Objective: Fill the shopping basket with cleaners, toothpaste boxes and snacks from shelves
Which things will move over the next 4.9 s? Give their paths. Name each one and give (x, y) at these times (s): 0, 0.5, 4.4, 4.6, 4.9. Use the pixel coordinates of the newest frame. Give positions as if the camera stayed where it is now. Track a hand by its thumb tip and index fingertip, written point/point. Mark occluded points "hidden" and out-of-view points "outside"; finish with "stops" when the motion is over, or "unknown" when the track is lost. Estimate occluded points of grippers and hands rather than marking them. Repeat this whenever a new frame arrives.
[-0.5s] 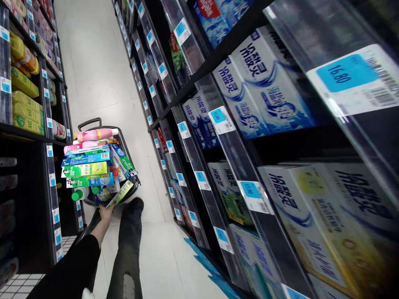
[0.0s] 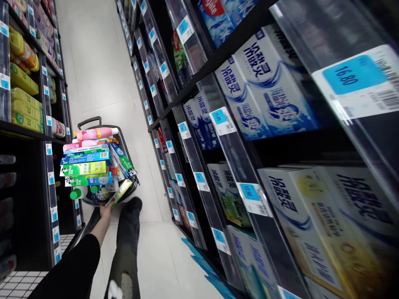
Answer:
light green Darlie toothpaste box: hidden (118, 209) (42, 256) (42, 256) hidden

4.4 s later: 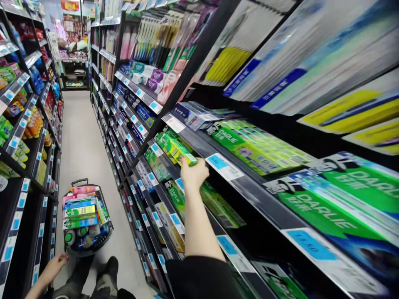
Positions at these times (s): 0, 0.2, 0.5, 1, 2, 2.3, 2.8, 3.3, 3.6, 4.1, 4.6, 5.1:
green and yellow Darlie toothpaste box: (181, 150) (173, 199) (145, 298) outside outside outside outside outside outside outside outside outside
right hand: (182, 159)/(192, 160) (186, 208)/(186, 208) outside/(176, 295) outside outside outside outside outside outside outside outside outside

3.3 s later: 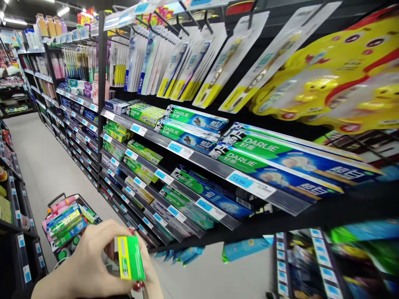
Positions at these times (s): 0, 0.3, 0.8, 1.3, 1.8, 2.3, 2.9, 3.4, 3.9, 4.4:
green and yellow Darlie toothpaste box: (130, 257) (119, 233) (121, 231) (129, 232) (126, 231) (128, 235) (124, 234) (122, 234) (121, 233) (127, 238)
left hand: (130, 270)/(132, 236) (116, 206)/(110, 197) (106, 195)/(104, 193) (98, 216)/(100, 211) (97, 212)/(99, 210) (99, 211)/(103, 227) (99, 209)/(96, 233) (98, 208)/(97, 227) (97, 209)/(95, 228) (95, 221)/(102, 212)
right hand: (128, 257)/(123, 233) (130, 267)/(114, 249) (141, 260)/(127, 252) (162, 233)/(154, 243) (165, 237)/(148, 237) (154, 229)/(150, 225) (149, 230)/(144, 228) (144, 231)/(141, 231) (142, 232)/(140, 232) (145, 249)/(146, 241)

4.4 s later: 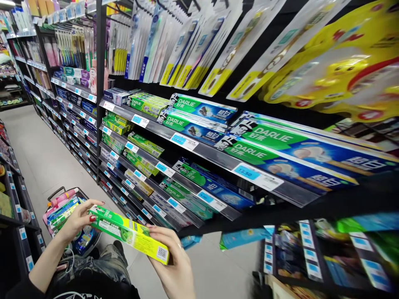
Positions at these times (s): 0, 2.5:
green and yellow Darlie toothpaste box: (129, 233) (71, 208)
left hand: (96, 217)/(103, 207) (70, 236)/(67, 230)

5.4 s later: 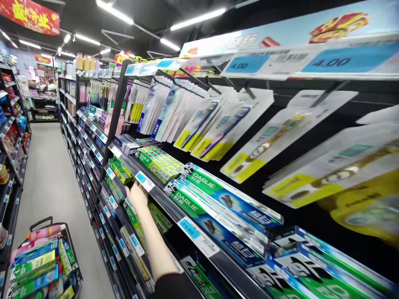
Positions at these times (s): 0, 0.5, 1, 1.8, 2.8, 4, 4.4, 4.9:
green and yellow Darlie toothpaste box: hidden hidden (107, 207) outside outside outside outside outside
right hand: (129, 186)/(135, 182) (124, 161)/(127, 160) (122, 213)/(123, 211) outside outside outside outside outside

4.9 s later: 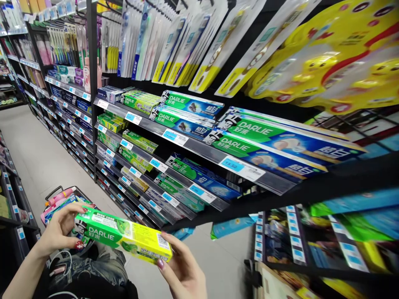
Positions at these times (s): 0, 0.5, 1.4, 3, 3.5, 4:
green and yellow Darlie toothpaste box: (123, 235) (119, 246) (111, 240) (109, 230) (113, 233) (120, 241)
left hand: (82, 239)/(81, 212) (79, 237)/(76, 227) (74, 235)/(72, 217) unknown
right hand: (160, 254)/(158, 235) (155, 267)/(155, 255) (143, 256)/(145, 239) (147, 226)/(140, 214) (134, 215)/(128, 212) unknown

